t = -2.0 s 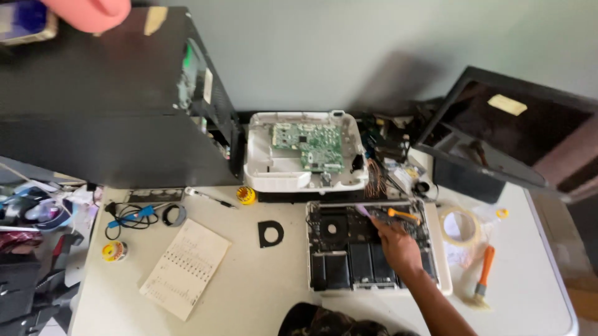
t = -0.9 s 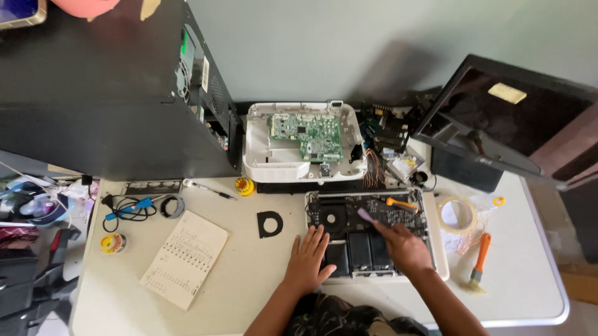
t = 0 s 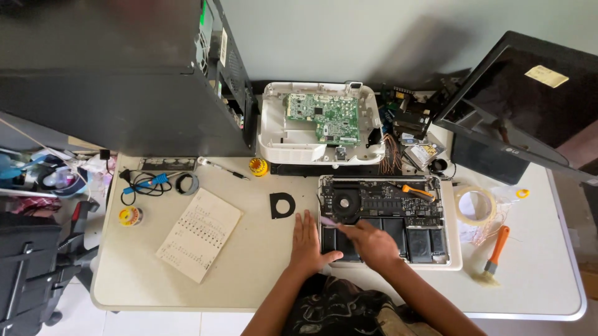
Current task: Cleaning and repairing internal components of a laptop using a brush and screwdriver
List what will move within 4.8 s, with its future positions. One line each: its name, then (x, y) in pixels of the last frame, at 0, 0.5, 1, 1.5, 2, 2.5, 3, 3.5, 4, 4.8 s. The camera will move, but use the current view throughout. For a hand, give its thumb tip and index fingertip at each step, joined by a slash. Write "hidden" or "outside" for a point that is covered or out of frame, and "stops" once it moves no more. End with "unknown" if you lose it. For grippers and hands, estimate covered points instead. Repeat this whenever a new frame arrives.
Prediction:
purple toothbrush: (342, 228) (359, 248) (345, 236) (387, 236) (394, 230) (439, 254) (436, 231) (417, 232) stops
left hand: (343, 256)/(312, 215) (340, 270)/(316, 216) (343, 267)/(318, 218) (342, 255)/(318, 221) (344, 251)/(317, 218) (352, 238)/(313, 207) (364, 248)/(326, 205) (364, 245)/(327, 201) (368, 251)/(336, 204) (366, 253)/(358, 212)
right hand: (350, 238)/(340, 231) (368, 250)/(353, 241) (359, 244)/(344, 236) (398, 242)/(385, 234) (398, 241)/(387, 236) (444, 257)/(433, 252) (437, 241)/(426, 236) (411, 252)/(413, 239) (410, 250)/(414, 245) (413, 242)/(410, 232)

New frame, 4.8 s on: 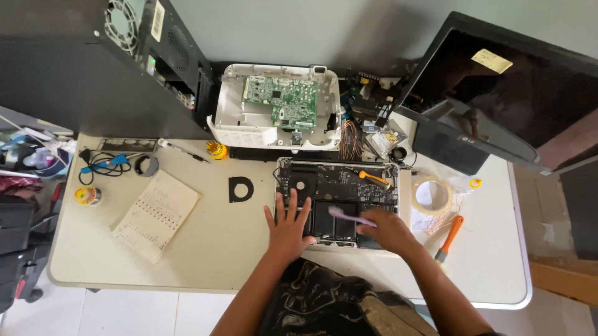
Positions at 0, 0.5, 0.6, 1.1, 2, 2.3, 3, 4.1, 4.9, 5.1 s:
purple toothbrush: (356, 219) (343, 201) stops
orange and black screwdriver: (372, 177) (374, 177) (387, 179) (392, 203) (413, 195) (421, 177) (409, 168) (405, 179) (391, 166) (391, 167)
left hand: (314, 239)/(308, 198) (314, 240)/(303, 203) (313, 239)/(302, 203) (312, 238)/(300, 204) stops
right hand: (360, 229)/(359, 220) (372, 187)/(373, 173) (384, 187)/(388, 176) (391, 205)/(393, 200) (408, 197)/(409, 194) (412, 174)/(412, 169) (408, 165)/(399, 159) (392, 176)/(394, 175) (400, 178)/(392, 169) (395, 176)/(391, 170)

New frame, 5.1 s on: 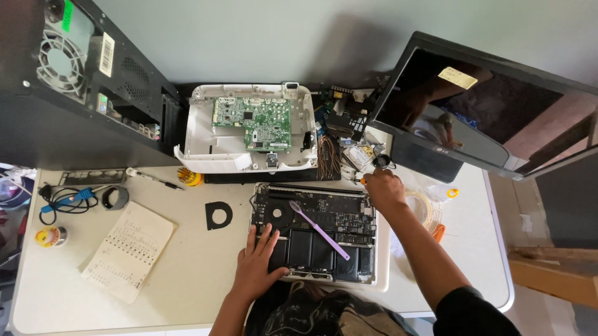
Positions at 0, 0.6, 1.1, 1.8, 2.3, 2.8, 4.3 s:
orange and black screwdriver: (370, 183) (372, 183) (355, 178) (396, 214) (399, 232) (383, 224) (353, 246)
left hand: (288, 270)/(277, 232) (288, 270)/(277, 232) (289, 270)/(276, 232) (289, 269)/(278, 232) (293, 268)/(277, 231) (292, 258)/(251, 224) (336, 265)/(336, 264)
right hand: (375, 191)/(371, 186) (378, 190)/(370, 185) (345, 182)/(348, 172) (384, 212)/(391, 205) (385, 228)/(384, 229) (371, 224)/(381, 208) (339, 259)/(347, 243)

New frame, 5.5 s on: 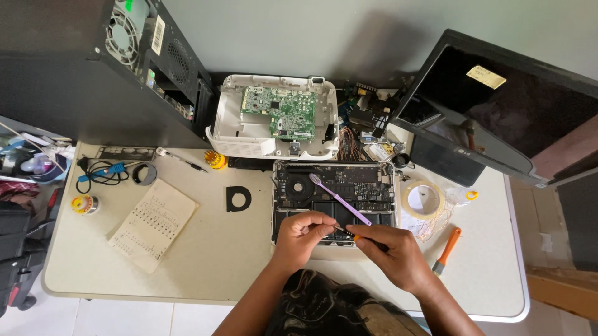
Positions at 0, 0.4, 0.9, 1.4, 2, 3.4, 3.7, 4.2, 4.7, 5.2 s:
orange and black screwdriver: (367, 242) (368, 242) (367, 238) (365, 234) (363, 233) (343, 225) (347, 228) (344, 242) (338, 259) (333, 260)
left hand: (333, 228)/(334, 223) (334, 228)/(338, 224) (331, 227)/(333, 224) (341, 235)/(342, 230) (337, 236)/(340, 229) (312, 236)/(312, 237) (310, 235)/(311, 235) (311, 234)/(312, 236) (314, 235)/(312, 236) (315, 236)/(316, 233)
right hand: (357, 241)/(348, 229) (360, 241)/(349, 228) (359, 243)/(355, 225) (361, 240)/(372, 214) (359, 239)/(366, 216) (343, 224)/(347, 212) (343, 227)/(346, 214) (332, 250)/(326, 235) (330, 266)/(317, 247) (327, 266)/(314, 248)

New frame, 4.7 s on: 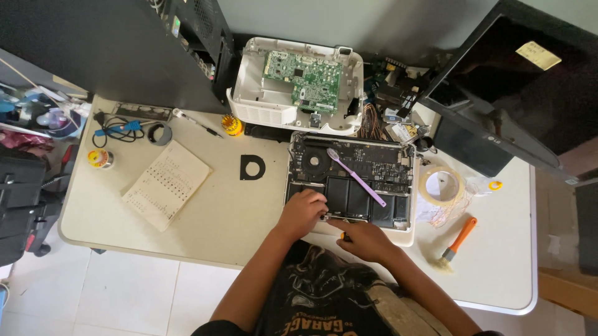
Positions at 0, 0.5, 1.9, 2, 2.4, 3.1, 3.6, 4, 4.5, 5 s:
purple toothbrush: (357, 177) (357, 177) (357, 177) (357, 177) (357, 177) (357, 177) (357, 177) (357, 177) (361, 173) (364, 163)
orange and black screwdriver: (348, 237) (343, 237) (346, 231) (354, 228) (373, 228) (374, 225) (378, 219) (379, 216) (378, 212) (382, 211)
right hand: (339, 242)/(328, 223) (337, 242)/(324, 223) (343, 233)/(333, 212) (350, 231)/(343, 211) (368, 228)/(365, 214) (369, 229)/(368, 207) (371, 224)/(368, 203) (371, 223)/(369, 204) (371, 226)/(373, 191) (370, 224)/(380, 185)

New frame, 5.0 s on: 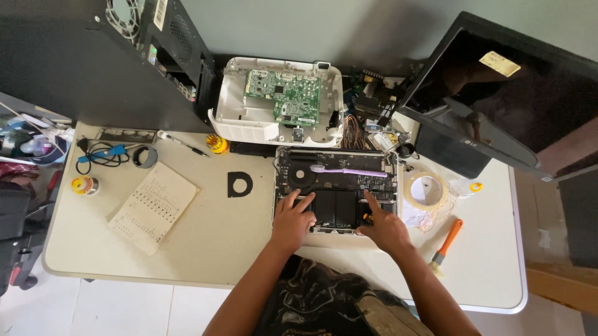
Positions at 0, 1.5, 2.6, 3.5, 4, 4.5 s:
orange and black screwdriver: (369, 218) (371, 215) (370, 234) (362, 221) (362, 218) (366, 215)
left hand: (314, 221)/(312, 220) (353, 236)/(351, 236) (328, 225)/(331, 225) (317, 226)/(319, 226) (315, 225)/(318, 226) (313, 221)/(316, 218)
right hand: (359, 233)/(365, 193) (363, 225)/(362, 201) (363, 235)/(360, 227) (358, 229)/(357, 219) (355, 229)/(354, 217) (357, 227)/(354, 206)

